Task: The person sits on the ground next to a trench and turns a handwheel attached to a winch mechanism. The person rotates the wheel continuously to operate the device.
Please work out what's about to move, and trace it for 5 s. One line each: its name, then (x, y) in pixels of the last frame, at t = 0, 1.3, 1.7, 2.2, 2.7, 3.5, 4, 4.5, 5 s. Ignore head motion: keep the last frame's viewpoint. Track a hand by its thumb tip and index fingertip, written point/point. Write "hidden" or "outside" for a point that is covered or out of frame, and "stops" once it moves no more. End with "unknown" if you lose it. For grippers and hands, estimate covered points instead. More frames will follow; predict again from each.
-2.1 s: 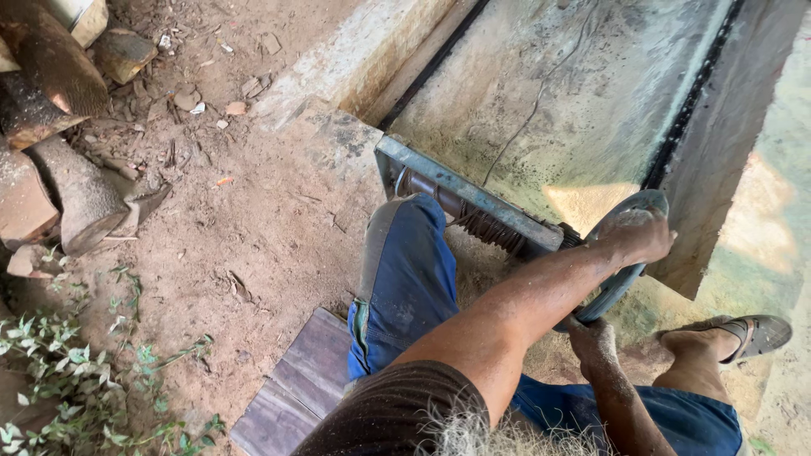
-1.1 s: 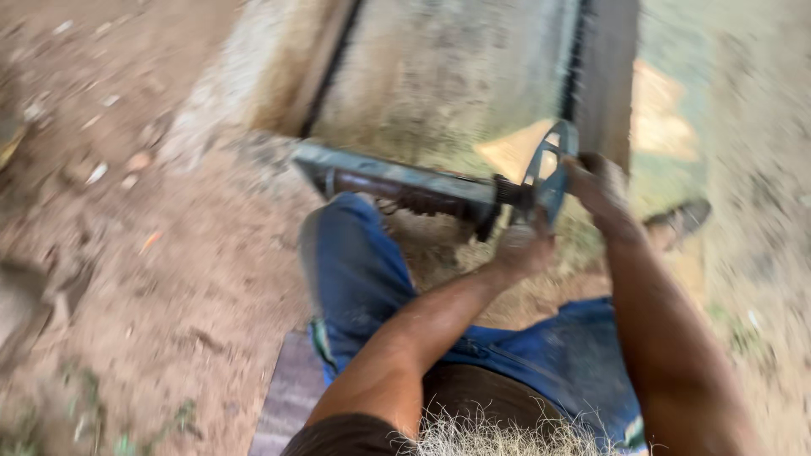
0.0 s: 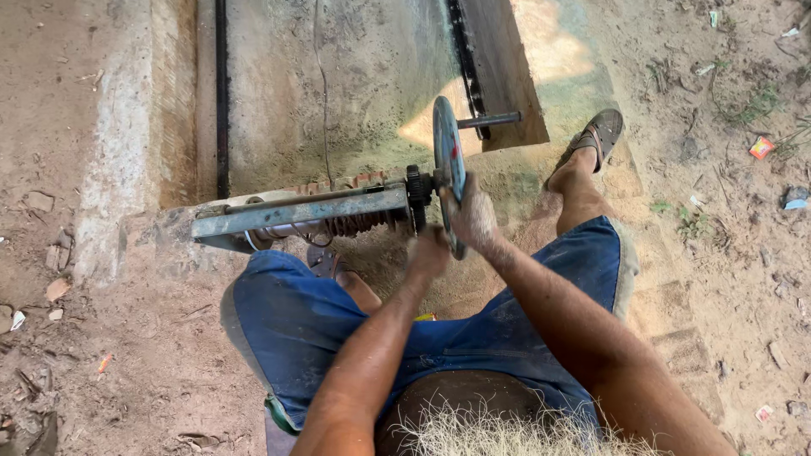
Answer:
blue-green metal winch handwheel: (449, 175) (455, 205) (493, 244) (461, 196) (462, 191) (468, 195) (470, 193) (466, 186) (467, 200)
left hand: (442, 236)/(445, 236) (449, 250)/(448, 244) (456, 250)/(450, 239) (471, 235)/(476, 226) (475, 233)/(472, 227) (483, 224)/(480, 218) (481, 229)/(476, 216) (486, 223)/(496, 223) (483, 223)/(485, 223)
right hand: (447, 187)/(459, 180) (471, 260)/(478, 265) (485, 201)/(493, 202) (492, 249)/(499, 245) (516, 217)/(519, 208) (487, 199)/(491, 189) (493, 241)/(496, 238) (494, 212)/(497, 209) (529, 241)/(529, 240)

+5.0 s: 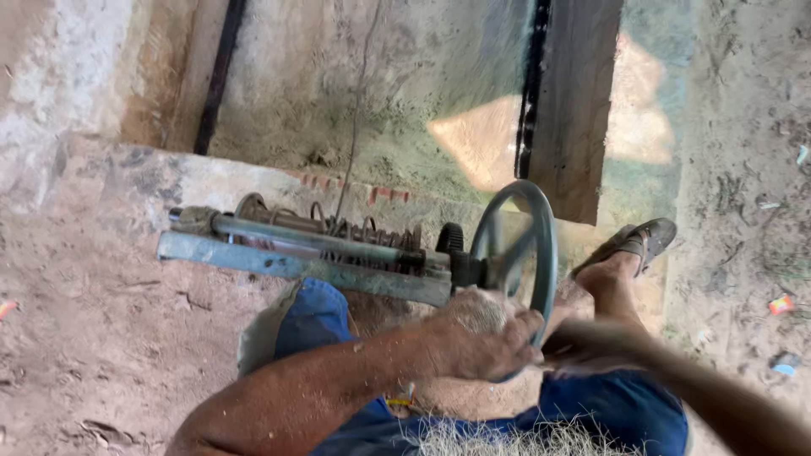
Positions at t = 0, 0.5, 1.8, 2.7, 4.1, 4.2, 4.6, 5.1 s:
blue-green metal winch handwheel: (512, 274) (502, 260) (519, 260) (533, 284) (530, 275) (533, 277) (517, 251) (528, 266)
left hand: (539, 358)/(532, 337) (502, 334)/(510, 319) (539, 352)/(525, 324) (537, 362)/(517, 358) (535, 357)/(525, 351) (531, 348)/(522, 341) (531, 350)/(519, 337) (538, 362)/(532, 329)
right hand: (553, 347)/(549, 338) (536, 227)/(531, 204) (562, 318)/(570, 274) (532, 229)/(529, 225) (555, 209)/(554, 199) (568, 204)/(566, 190) (520, 254)/(513, 246) (589, 318)/(576, 301)

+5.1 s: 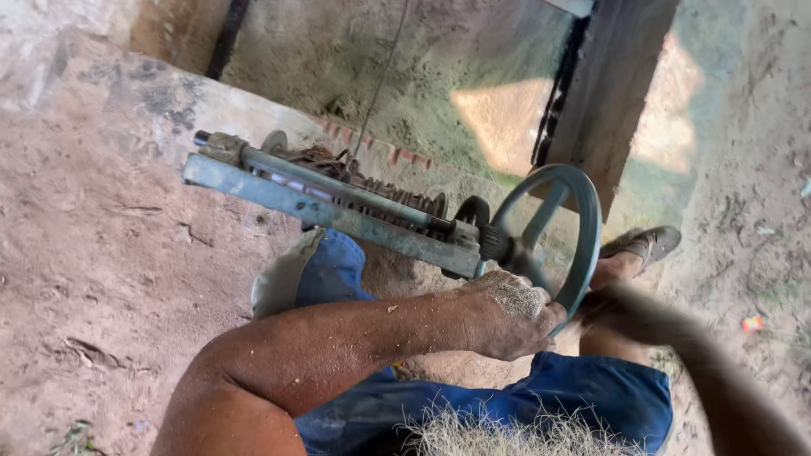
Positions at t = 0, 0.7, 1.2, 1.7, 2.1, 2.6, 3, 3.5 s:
blue-green metal winch handwheel: (541, 253) (537, 249) (540, 260) (547, 246) (549, 257) (554, 258) (581, 273) (580, 305)
left hand: (549, 352)/(543, 318) (540, 347)/(530, 312) (531, 346)/(525, 315) (550, 320)/(539, 304) (564, 331)/(544, 290) (555, 342)/(538, 330) (542, 346)/(545, 337) (530, 339)/(536, 299)
right hand: (589, 310)/(577, 292) (585, 283)/(578, 274) (519, 250)/(523, 236) (609, 230)/(608, 216) (575, 310)/(581, 295) (576, 330)/(578, 312) (623, 379)/(637, 351) (654, 431)/(673, 406)

